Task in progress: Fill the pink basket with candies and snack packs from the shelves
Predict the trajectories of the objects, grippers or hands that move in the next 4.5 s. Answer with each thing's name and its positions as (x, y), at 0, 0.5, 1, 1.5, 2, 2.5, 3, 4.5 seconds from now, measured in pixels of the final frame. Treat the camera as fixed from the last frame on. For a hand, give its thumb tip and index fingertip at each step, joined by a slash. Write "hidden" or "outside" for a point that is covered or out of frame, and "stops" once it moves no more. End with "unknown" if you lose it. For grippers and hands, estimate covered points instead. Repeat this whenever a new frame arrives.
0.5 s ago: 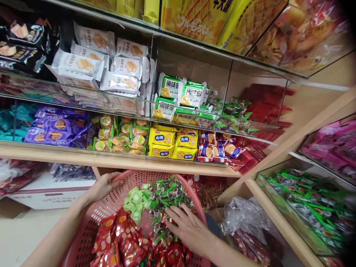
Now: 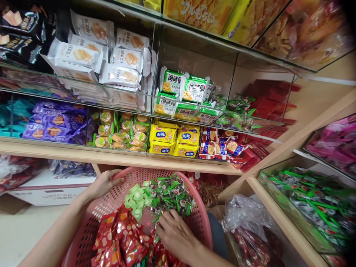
left hand: (126, 179)/(128, 175) (125, 180)/(127, 174) (125, 180)/(125, 179) (125, 179)/(126, 179) (123, 179)/(123, 180) (125, 179)/(126, 179) (123, 179)/(124, 180) (122, 183)/(123, 182)
right hand: (160, 238)/(162, 233) (186, 218)/(184, 224) (202, 221)/(202, 227) (176, 229)/(166, 223) (151, 235)/(150, 237) (199, 219)/(183, 203) (160, 226)/(155, 218) unknown

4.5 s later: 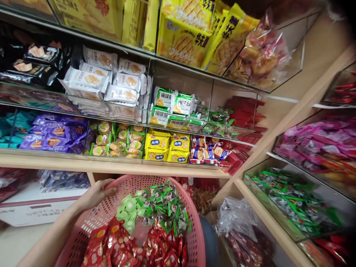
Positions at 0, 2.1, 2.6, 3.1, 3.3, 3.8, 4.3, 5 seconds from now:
pink plastic basket: (135, 228) hidden (140, 228) (138, 238) (135, 239) (134, 239) (134, 239) (139, 223)
red and blue biscuit packet: (221, 153) (222, 152) (198, 172) (134, 218) (129, 219) (127, 219) (129, 222) (128, 217)

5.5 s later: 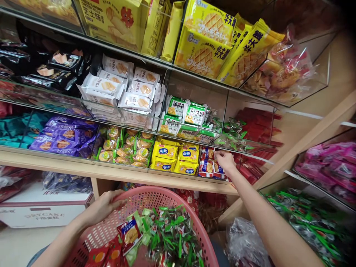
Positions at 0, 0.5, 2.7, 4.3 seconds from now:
pink plastic basket: (142, 237) (145, 238) (145, 230) (142, 254)
right hand: (215, 152)/(214, 153) (223, 153)/(223, 155) (151, 231)/(152, 240) (201, 185)/(201, 177)

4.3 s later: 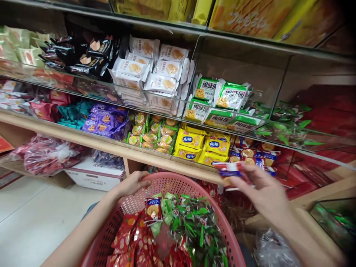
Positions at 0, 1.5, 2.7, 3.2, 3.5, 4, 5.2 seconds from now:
pink plastic basket: (163, 230) (159, 225) (163, 217) (161, 225) (157, 232) (161, 237) (162, 219)
red and blue biscuit packet: (231, 175) (165, 206) (168, 204) (167, 205) (165, 206) hidden hidden
red and blue biscuit packet: hidden hidden (266, 158) (266, 161) (281, 169) (169, 206) (167, 201)
right hand: (231, 179)/(231, 170) (174, 194)/(174, 183) (257, 160)/(264, 157) (257, 162)/(263, 162) (284, 169)/(290, 166) (168, 204)/(172, 200) (214, 173)/(207, 169)

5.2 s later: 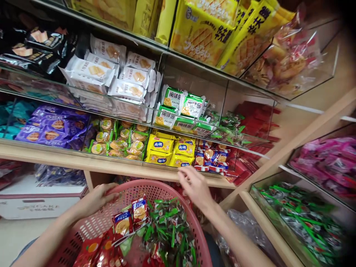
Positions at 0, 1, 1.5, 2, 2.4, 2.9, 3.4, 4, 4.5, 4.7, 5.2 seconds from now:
pink plastic basket: (133, 234) (134, 230) (133, 240) (132, 248) (132, 243) (128, 237) (135, 237) (137, 228) (136, 223) (136, 222) (135, 231)
red and blue biscuit packet: (209, 155) (212, 154) (218, 156) (218, 169) (129, 219) (116, 223) (117, 217) (126, 211) stops
left hand: (121, 193)/(125, 190) (121, 194)/(124, 193) (121, 194)/(124, 192) (119, 196)/(120, 196) (119, 196)/(121, 195) (116, 196)/(119, 197) (120, 195)/(122, 195) stops
right hand: (182, 175)/(177, 172) (210, 156)/(216, 152) (216, 156)/(222, 156) (219, 173)/(224, 165) (136, 215)/(137, 204) (117, 219)/(115, 208) (121, 245)/(113, 215) (203, 163)/(201, 159) (208, 146)/(210, 148) (207, 148)/(209, 149) (223, 149)/(224, 149)

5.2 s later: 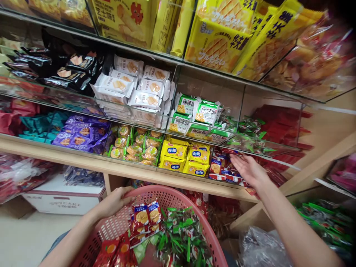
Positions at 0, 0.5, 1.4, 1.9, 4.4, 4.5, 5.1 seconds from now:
pink plastic basket: (149, 237) (147, 248) (147, 245) (147, 246) (149, 229) (149, 235) (145, 258)
red and blue biscuit packet: (235, 156) (240, 174) (152, 214) (151, 214) (151, 211) (152, 211) (152, 214)
red and blue biscuit packet: hidden (215, 168) (215, 168) (215, 168) (218, 163) (220, 162) (231, 188)
left hand: (136, 197)/(138, 197) (133, 199)/(136, 197) (132, 200)/(135, 198) (136, 202)/(135, 198) (134, 204)/(130, 194) (135, 205)/(130, 195) (137, 205)/(130, 198)
right hand: (241, 157)/(243, 157) (257, 179)/(254, 180) (157, 196)/(161, 202) (149, 232)/(148, 206) (215, 162)/(219, 158) (215, 166)/(218, 162) (228, 194)/(235, 183)

